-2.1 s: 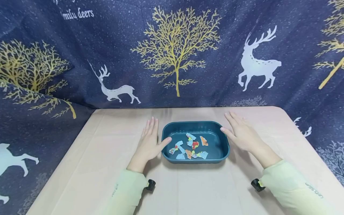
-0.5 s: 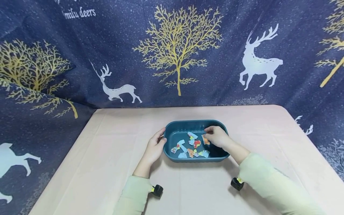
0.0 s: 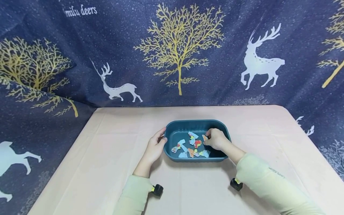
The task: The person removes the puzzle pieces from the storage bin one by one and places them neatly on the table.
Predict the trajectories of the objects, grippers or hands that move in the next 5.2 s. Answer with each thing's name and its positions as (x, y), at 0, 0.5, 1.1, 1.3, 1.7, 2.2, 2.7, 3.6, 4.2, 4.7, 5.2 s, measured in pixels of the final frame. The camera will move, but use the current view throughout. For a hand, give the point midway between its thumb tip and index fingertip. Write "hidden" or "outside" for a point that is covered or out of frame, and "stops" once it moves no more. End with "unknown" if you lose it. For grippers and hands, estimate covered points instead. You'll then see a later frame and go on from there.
small orange puzzle piece: (205, 139) (205, 139) (203, 139) (203, 139) (204, 136) (207, 134) (216, 131) (235, 125) (239, 128) (237, 132) (237, 132)
right hand: (205, 140) (205, 140) (204, 136) (204, 135) (205, 132) (210, 129) (219, 126) (238, 121) (245, 124) (243, 128) (244, 127)

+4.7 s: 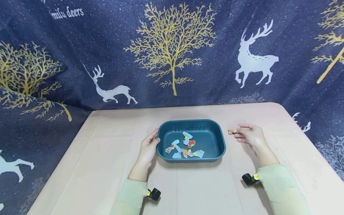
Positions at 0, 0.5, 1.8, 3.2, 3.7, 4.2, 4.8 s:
right hand: (239, 127) (239, 126) (241, 121) (212, 121) (200, 126) (190, 143) (194, 153)

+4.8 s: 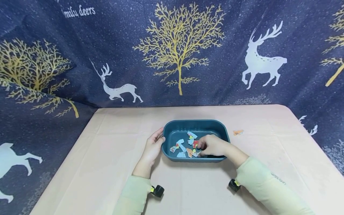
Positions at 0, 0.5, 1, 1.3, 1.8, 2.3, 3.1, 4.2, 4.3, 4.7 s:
long blue and yellow puzzle piece: (197, 153) (197, 152) (197, 149) (197, 148) (197, 145) (200, 142) (211, 134) (229, 124) (231, 123) (237, 121)
right hand: (198, 153) (201, 153) (200, 148) (199, 147) (199, 144) (201, 140) (214, 131) (233, 122) (235, 121) (242, 119)

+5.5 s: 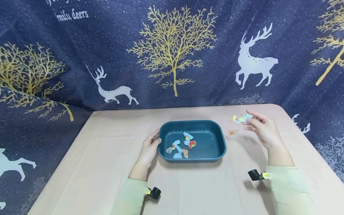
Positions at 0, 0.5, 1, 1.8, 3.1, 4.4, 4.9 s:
long blue and yellow puzzle piece: (242, 119) (247, 120) (250, 125) (248, 129) (245, 131) stops
right hand: (246, 113) (254, 117) (257, 121) (255, 125) (256, 127) (249, 121) (237, 119)

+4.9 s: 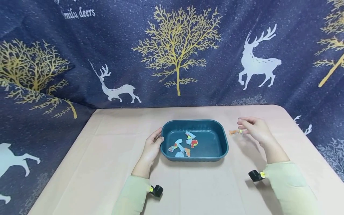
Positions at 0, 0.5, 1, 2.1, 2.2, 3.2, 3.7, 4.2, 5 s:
right hand: (240, 119) (223, 121) (208, 128) (192, 137) (192, 137) (190, 136) (191, 135) (192, 135) (196, 133)

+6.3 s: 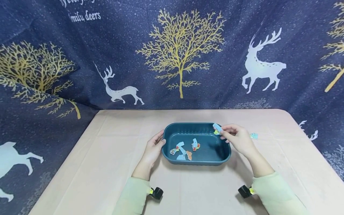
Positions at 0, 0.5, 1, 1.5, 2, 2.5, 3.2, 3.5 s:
blue puzzle piece with yellow tab: (218, 128) (229, 126) (243, 125) (257, 124) (265, 127) (268, 131) (265, 134) (264, 135)
right hand: (221, 130) (232, 128) (245, 126) (258, 120) (268, 125) (272, 131) (270, 134) (270, 133)

